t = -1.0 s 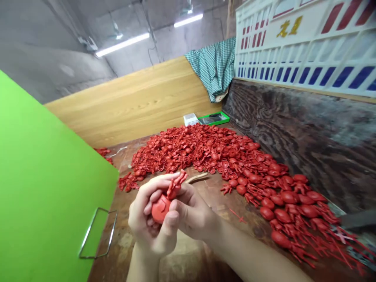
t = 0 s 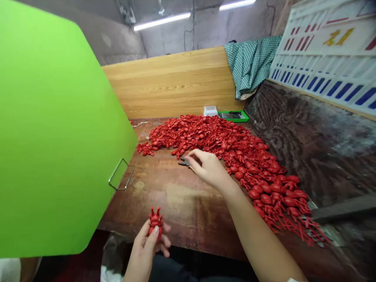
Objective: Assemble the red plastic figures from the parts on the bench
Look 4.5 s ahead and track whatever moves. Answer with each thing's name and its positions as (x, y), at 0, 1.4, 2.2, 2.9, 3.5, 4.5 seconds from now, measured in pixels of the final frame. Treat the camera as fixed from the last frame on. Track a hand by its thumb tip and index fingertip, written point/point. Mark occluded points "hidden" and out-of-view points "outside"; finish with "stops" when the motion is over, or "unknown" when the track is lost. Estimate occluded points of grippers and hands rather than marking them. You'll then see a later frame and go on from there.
red plastic figure: (156, 222) (165, 272) (169, 275) outside outside (155, 254)
pliers with tan handles: (187, 163) outside outside outside outside outside
left hand: (160, 224)/(164, 223) outside/(183, 237) outside/(179, 263) outside outside (152, 218)/(156, 251)
right hand: (185, 159)/(185, 162) outside outside outside outside outside

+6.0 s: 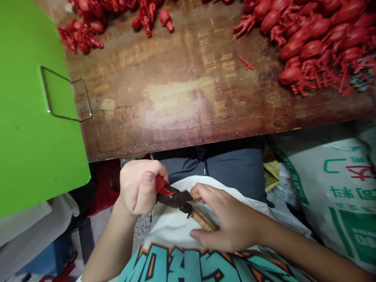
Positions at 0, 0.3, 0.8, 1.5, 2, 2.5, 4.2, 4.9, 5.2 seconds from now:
red plastic figure: (162, 186) (160, 183) (149, 181) (103, 140) (134, 131) (124, 132) hidden hidden hidden
pliers with tan handles: (186, 203) (184, 203) (181, 203) (229, 114) (204, 67) (200, 82) (196, 73) (197, 72) (191, 70)
left hand: (144, 175)/(168, 186) (126, 176)/(165, 182) (113, 158)/(159, 179) (67, 133)/(106, 138) (136, 129)/(134, 132) (104, 129)/(128, 122) unknown
right hand: (195, 238)/(193, 207) (196, 230)/(200, 211) (202, 204)/(191, 212) (220, 135)/(228, 131) (199, 86)/(210, 74) (201, 91)/(209, 86) (200, 84)/(201, 79) (197, 83)/(201, 77) (203, 76)/(204, 73)

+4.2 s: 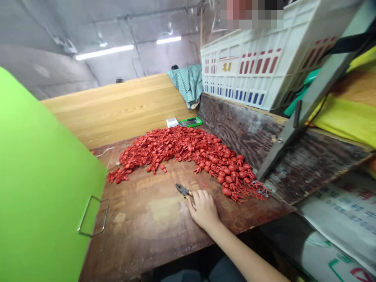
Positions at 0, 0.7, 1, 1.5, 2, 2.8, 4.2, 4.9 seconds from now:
pliers with tan handles: (187, 194) (188, 194) (185, 193) (190, 185) stops
red plastic figure half: (163, 168) (163, 168) (163, 168) (163, 168) (163, 168) (156, 175) (164, 173) (164, 172)
red plastic figure shell piece: hidden hidden hidden hidden hidden (146, 174) (159, 173) (159, 173)
right hand: (191, 199)/(191, 196) (190, 198)/(191, 195) (192, 195)/(193, 192) (184, 157)/(184, 153) (172, 175)/(166, 172) (150, 176)/(155, 172) (159, 170)/(162, 167) (159, 171)/(162, 168)

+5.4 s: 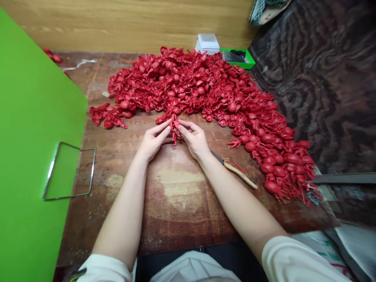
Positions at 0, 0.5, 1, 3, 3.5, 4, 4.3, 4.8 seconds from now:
red plastic figure half: (177, 129) (176, 132) (175, 131) hidden hidden (165, 130) (166, 128) (168, 135)
red plastic figure shell piece: (173, 130) (173, 132) (174, 131) hidden hidden (162, 130) (164, 128) (167, 135)

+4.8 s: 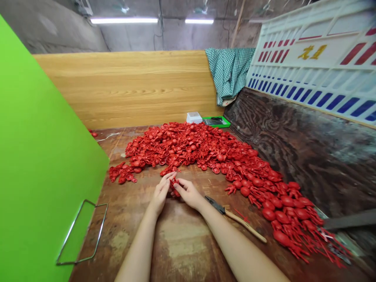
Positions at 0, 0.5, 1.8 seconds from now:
red plastic figure half: (175, 186) (176, 187) (190, 184)
red plastic figure shell piece: (174, 186) (175, 187) (189, 186)
left hand: (170, 180)/(176, 176) (184, 184)/(184, 181) (189, 187)/(191, 183)
right hand: (173, 184)/(169, 187) (175, 185)/(171, 189) (196, 170)/(189, 170)

